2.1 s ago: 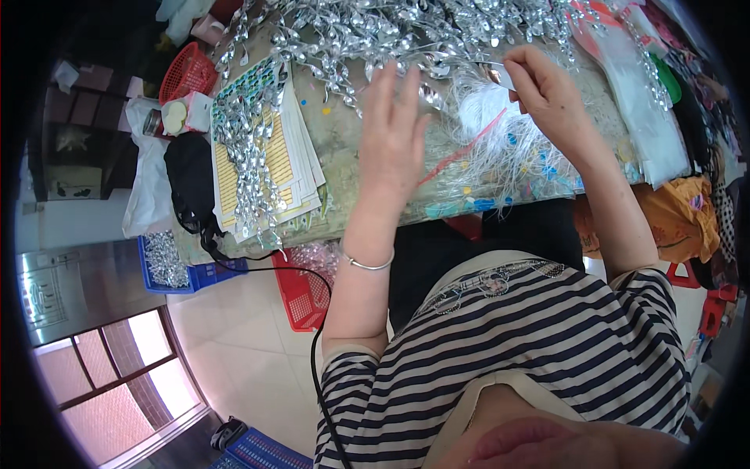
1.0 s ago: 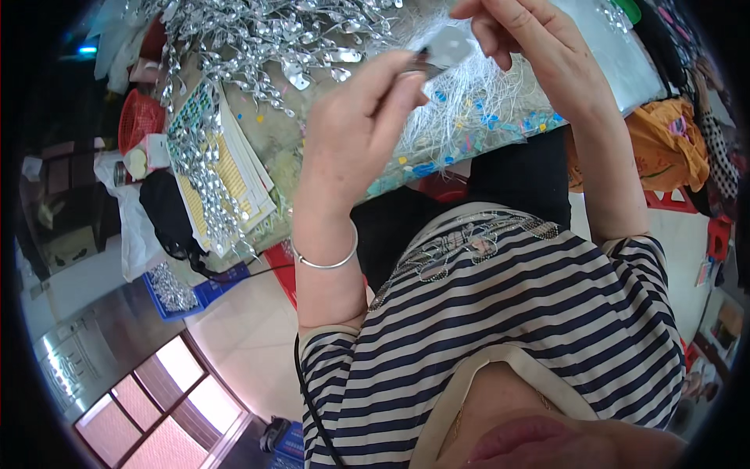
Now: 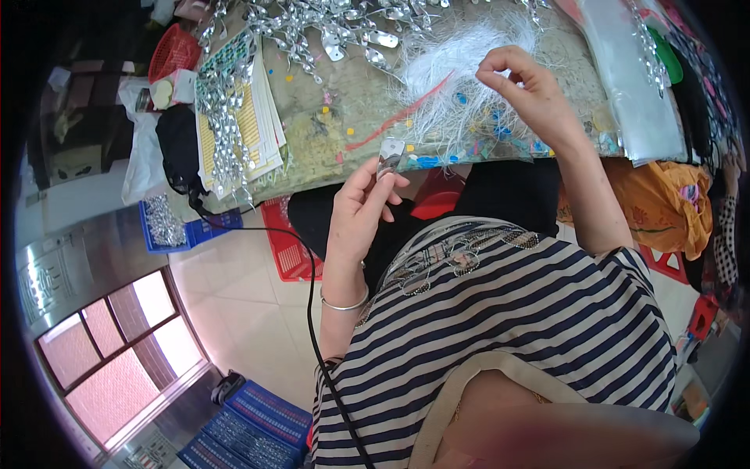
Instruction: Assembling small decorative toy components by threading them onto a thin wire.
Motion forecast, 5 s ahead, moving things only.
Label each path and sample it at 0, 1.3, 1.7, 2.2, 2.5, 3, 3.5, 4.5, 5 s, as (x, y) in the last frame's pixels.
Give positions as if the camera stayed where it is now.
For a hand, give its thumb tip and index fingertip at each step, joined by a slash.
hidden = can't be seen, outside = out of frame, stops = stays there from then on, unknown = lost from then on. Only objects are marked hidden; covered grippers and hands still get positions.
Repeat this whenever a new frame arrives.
silver twisted ornament: (389, 158) (358, 128) (364, 131) (368, 119) (380, 119) (377, 120) (377, 121) (386, 133) (378, 173)
thin silver thread: (466, 80) (396, 134) (407, 139) (412, 99) (391, 111) (392, 110) (393, 111) (391, 118) (388, 144)
left hand: (390, 175)/(394, 156) (388, 137)/(392, 138) (397, 142)/(401, 143) (362, 130)/(381, 117) (382, 138)/(382, 110) (385, 142)/(377, 109) (384, 145)/(376, 116) (400, 161)/(387, 117) (395, 176)/(392, 138)
right hand: (488, 79)/(487, 76) (457, 98)/(456, 80) (417, 141)/(413, 139) (431, 94)/(426, 98) (414, 111)/(408, 108) (412, 112)/(410, 105) (416, 114)/(413, 108) (405, 121)/(404, 111) (398, 125)/(395, 122)

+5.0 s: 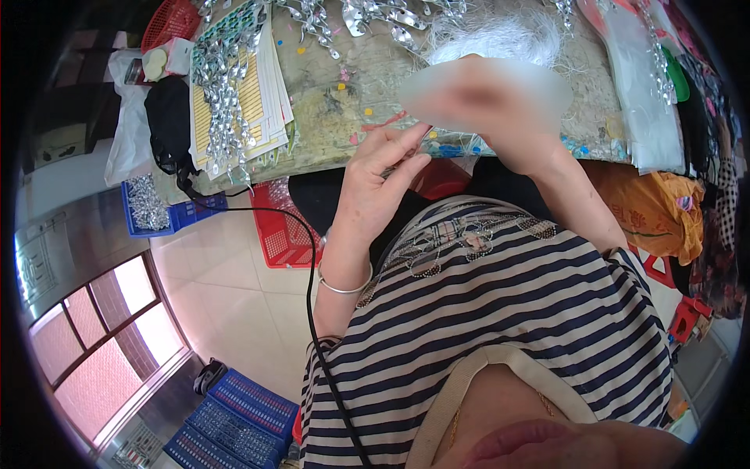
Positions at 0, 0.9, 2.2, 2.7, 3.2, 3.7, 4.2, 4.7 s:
silver twisted ornament: (404, 158) (371, 202) hidden hidden hidden hidden hidden hidden
thin silver thread: (421, 128) (409, 171) (418, 120) (432, 140) (435, 147) (434, 127) (433, 129) (436, 134)
left hand: (422, 163)/(423, 122) (371, 180)/(379, 175) (422, 131)/(435, 123) (438, 153)/(450, 151) (438, 160)/(450, 159) (423, 140)/(430, 130) (430, 140)/(436, 131) (429, 147)/(436, 138)
right hand: (437, 109)/(433, 106) (513, 110)/(510, 109) (449, 107)/(446, 107) (429, 125)/(422, 123) (429, 138)/(428, 139) (436, 117)/(433, 120) (440, 123)/(434, 122) (447, 128)/(431, 125)

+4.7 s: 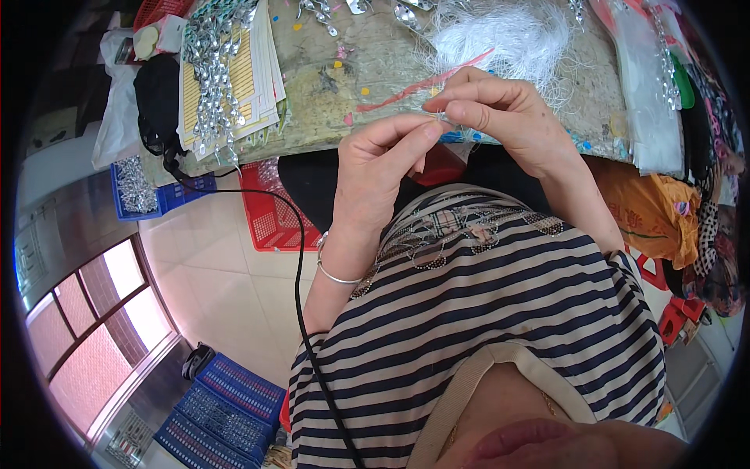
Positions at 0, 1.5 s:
thin silver thread: (441, 116) (424, 122)
left hand: (432, 129)/(439, 120) (411, 125)/(416, 123)
right hand: (453, 110)/(435, 106) (440, 134)/(442, 127)

